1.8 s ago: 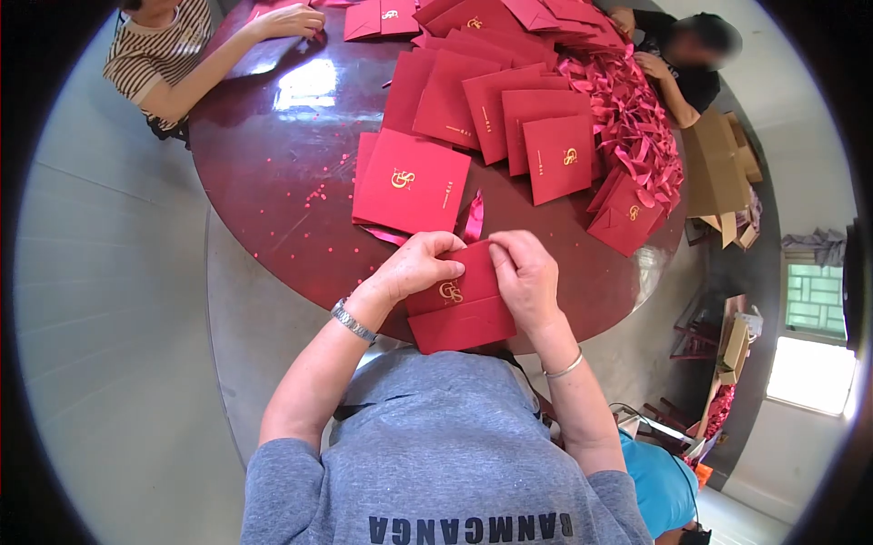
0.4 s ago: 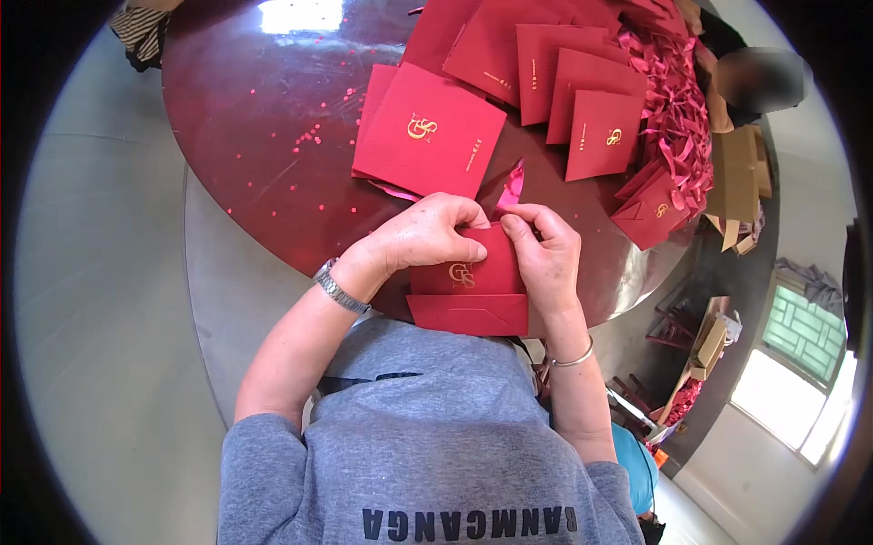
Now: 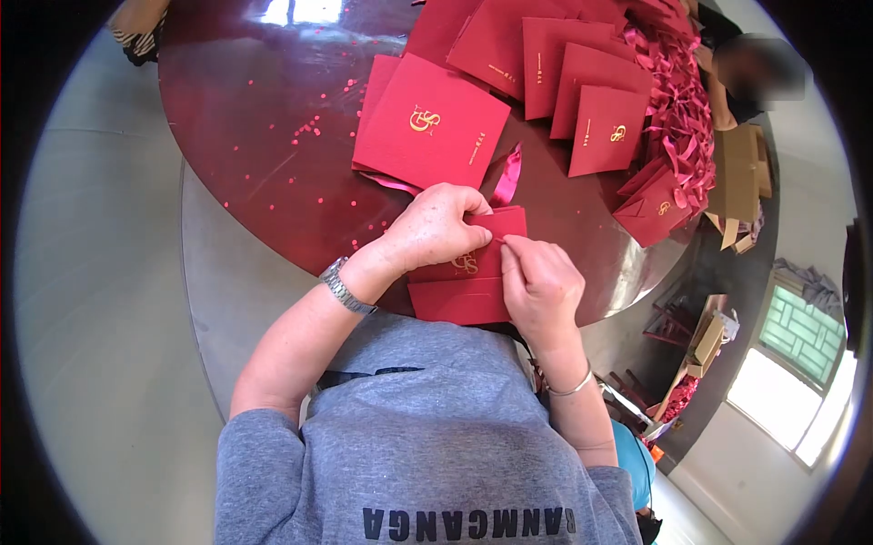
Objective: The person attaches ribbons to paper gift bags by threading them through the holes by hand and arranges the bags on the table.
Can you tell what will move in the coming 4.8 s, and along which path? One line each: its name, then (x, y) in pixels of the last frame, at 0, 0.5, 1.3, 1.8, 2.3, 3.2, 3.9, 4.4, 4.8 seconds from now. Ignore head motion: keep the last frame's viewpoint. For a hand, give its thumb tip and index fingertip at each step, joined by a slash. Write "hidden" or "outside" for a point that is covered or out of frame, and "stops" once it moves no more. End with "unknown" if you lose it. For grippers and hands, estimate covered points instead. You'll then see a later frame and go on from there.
red gift bag with gold logo and ribbon handles: (464, 268) (459, 272) (458, 273) (448, 266) (446, 263) (445, 265) (450, 278) (447, 278) (442, 283)
pink satin ribbon: (507, 241) (493, 235) (487, 232) (479, 232) (473, 228) (469, 224) (492, 249) (472, 236) (471, 252)
left hand: (484, 235)/(481, 225) (480, 239)/(477, 224) (472, 235)/(472, 221) (456, 230)/(461, 219) (458, 226)/(460, 214) (450, 226)/(453, 209) (472, 233)/(474, 228) (444, 230)/(447, 223) (443, 247)/(436, 230)
right hand: (506, 251)/(510, 245) (498, 238)/(503, 237) (495, 235)/(501, 246) (484, 235)/(489, 231) (481, 231)/(485, 229) (475, 227)/(480, 230) (479, 254)/(492, 220) (476, 253)/(476, 209) (469, 238)/(472, 224)

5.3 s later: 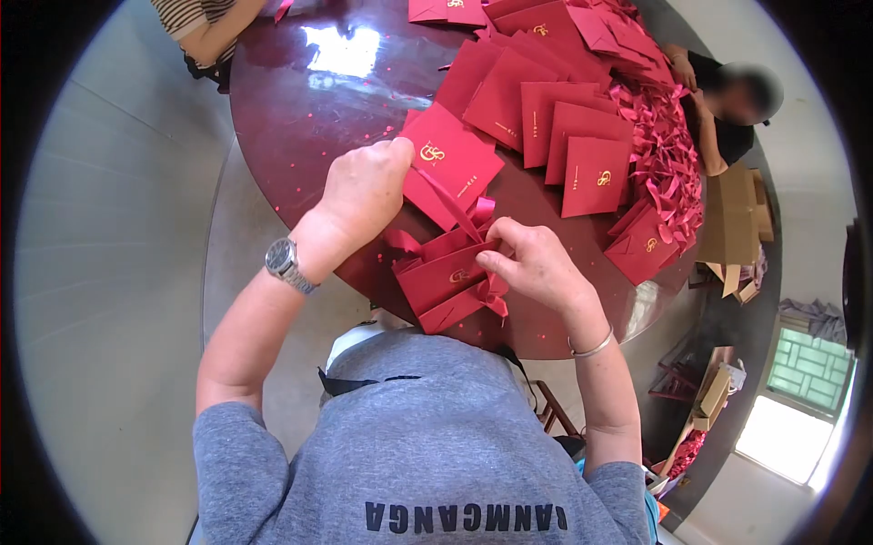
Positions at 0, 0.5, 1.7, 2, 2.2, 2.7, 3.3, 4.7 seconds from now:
pink satin ribbon: (461, 218) (487, 252) (517, 280) (511, 276) (491, 268) (481, 251) (474, 242) (476, 254)
left hand: (390, 166)/(400, 159) (420, 263)/(415, 246) (413, 256)/(412, 251) (415, 260)/(414, 254) (413, 259)/(419, 253) (418, 251)/(423, 253) (416, 253)/(423, 255) (416, 253)/(405, 246)
right hand: (486, 257)/(497, 246) (489, 259)/(491, 239) (562, 364)/(569, 323) (552, 342)/(554, 325) (516, 317)/(512, 304) (433, 266)/(436, 267) (442, 254)/(441, 264) (434, 276)/(437, 273)

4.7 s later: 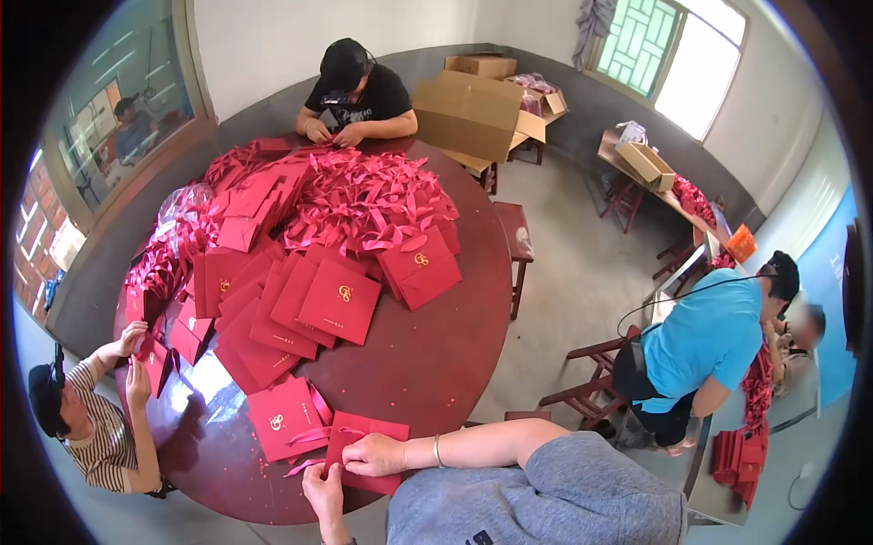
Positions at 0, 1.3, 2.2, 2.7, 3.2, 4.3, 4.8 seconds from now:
red gift bag with gold logo and ribbon handles: (366, 452) (366, 452) (368, 449) (363, 451) (357, 455) (346, 472) (347, 474)
pink satin ribbon: (351, 432) (351, 431) (347, 431) (345, 432) (342, 432) (334, 445) (336, 444)
left hand: (337, 466)/(329, 470) (336, 466)/(326, 467) (336, 463)/(326, 458) (335, 469)/(330, 463) (333, 472)/(331, 466) (328, 485)/(331, 478) (329, 486)/(333, 476)

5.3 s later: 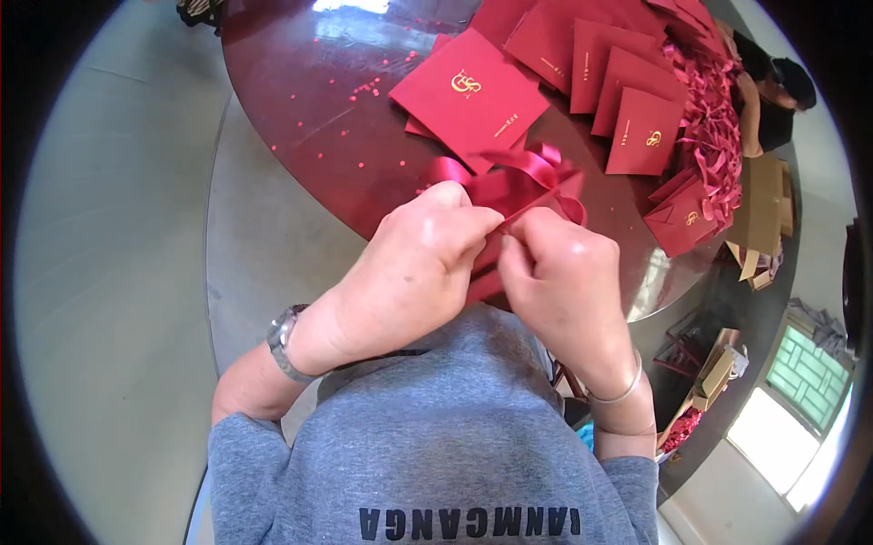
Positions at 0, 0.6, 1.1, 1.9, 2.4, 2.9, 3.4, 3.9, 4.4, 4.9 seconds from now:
red gift bag with gold logo and ribbon handles: (511, 234) (513, 212) (538, 230) (540, 261) (529, 245) (548, 256) (574, 278) (568, 276) (567, 280) (652, 272)
pink satin ribbon: (566, 204) (556, 182) (570, 195) (485, 201) (547, 222) (581, 223) (607, 248) (597, 247) (592, 255) (691, 262)
left hand: (464, 242)/(496, 220) (466, 210)/(489, 191) (471, 217)/(493, 195) (388, 156)/(391, 157) (465, 201)/(481, 174) (539, 211)/(546, 192) (562, 232)/(563, 227) (551, 237)/(559, 224) (505, 247)/(501, 233) (518, 239)/(520, 221)
right hand: (511, 238)/(518, 240) (492, 200)/(496, 199) (482, 218)/(498, 188) (501, 248)/(531, 232) (562, 208)/(577, 189) (565, 222)/(575, 208) (583, 196)/(575, 208) (599, 186)/(590, 184) (593, 262)/(591, 244) (651, 278)/(656, 258)

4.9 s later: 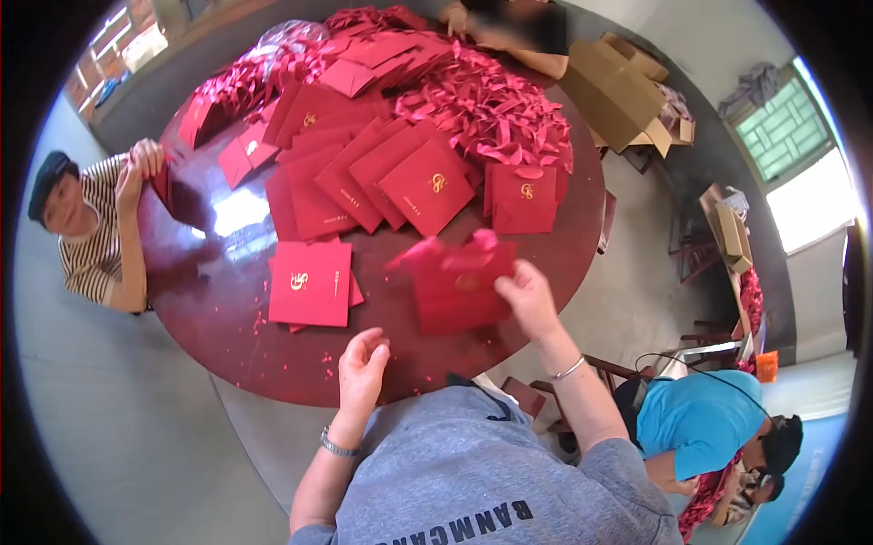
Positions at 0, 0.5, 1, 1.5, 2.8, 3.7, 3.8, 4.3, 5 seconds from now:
red gift bag with gold logo and ribbon handles: (464, 289) (523, 204) (517, 192) stops
pink satin ribbon: (467, 259) (531, 177) (520, 168) (520, 168) (520, 168) (520, 168) (520, 168) hidden hidden
flat red gift bag with gold logo: (310, 282) (310, 282) (311, 282) (312, 287) (369, 346) (371, 352) (366, 352) (359, 354) (352, 339)
left hand: (383, 345)/(381, 332) (374, 352)/(376, 345) (292, 330)/(274, 318) (285, 317)/(265, 304) (331, 357)/(323, 331) (360, 338)/(355, 327) (354, 327)/(347, 318) (340, 323)/(331, 313) (342, 321)/(330, 310)
right hand: (496, 282)/(490, 264) (498, 241)/(530, 215) (508, 222)/(524, 196) (509, 253)/(518, 231) (390, 336)/(389, 324) (385, 348)/(381, 327) (386, 338)/(381, 317) (339, 129)/(331, 105) (281, 133)/(291, 127)

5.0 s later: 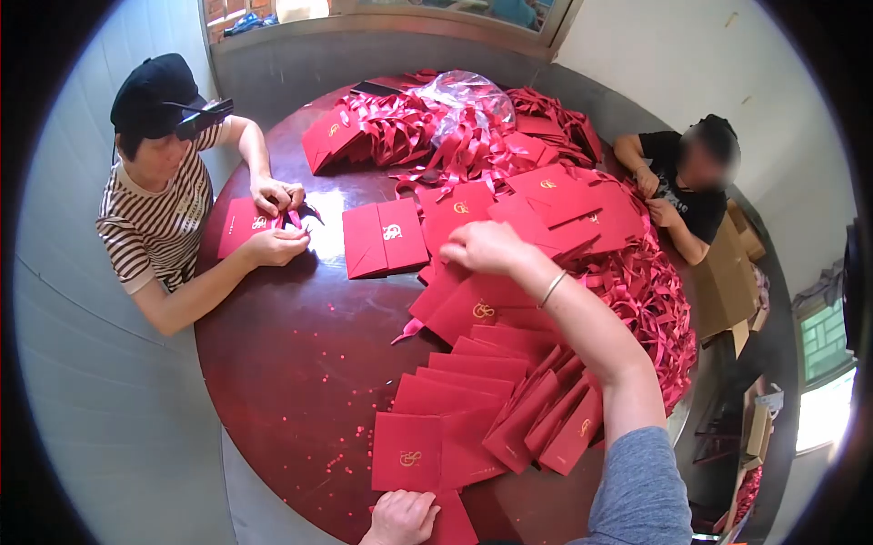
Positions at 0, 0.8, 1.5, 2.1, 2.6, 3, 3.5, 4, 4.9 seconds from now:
flat red gift bag with gold logo: (439, 525) (435, 501) (436, 513) (437, 523) (431, 499) (430, 513) (429, 530) (423, 534) (426, 544)
bunch of pink satin ribbons: (471, 153) (471, 153) (446, 174) (483, 109) (471, 173) (451, 180) (468, 93) (378, 399) (377, 422)
right hand: (446, 253)/(457, 243) (459, 190)/(479, 146) (448, 180)/(448, 174) (502, 64)/(498, 57) (463, 145)/(475, 146) (460, 158)/(468, 161) (479, 26)/(471, 22) (407, 369)/(403, 343) (419, 473)/(412, 463)

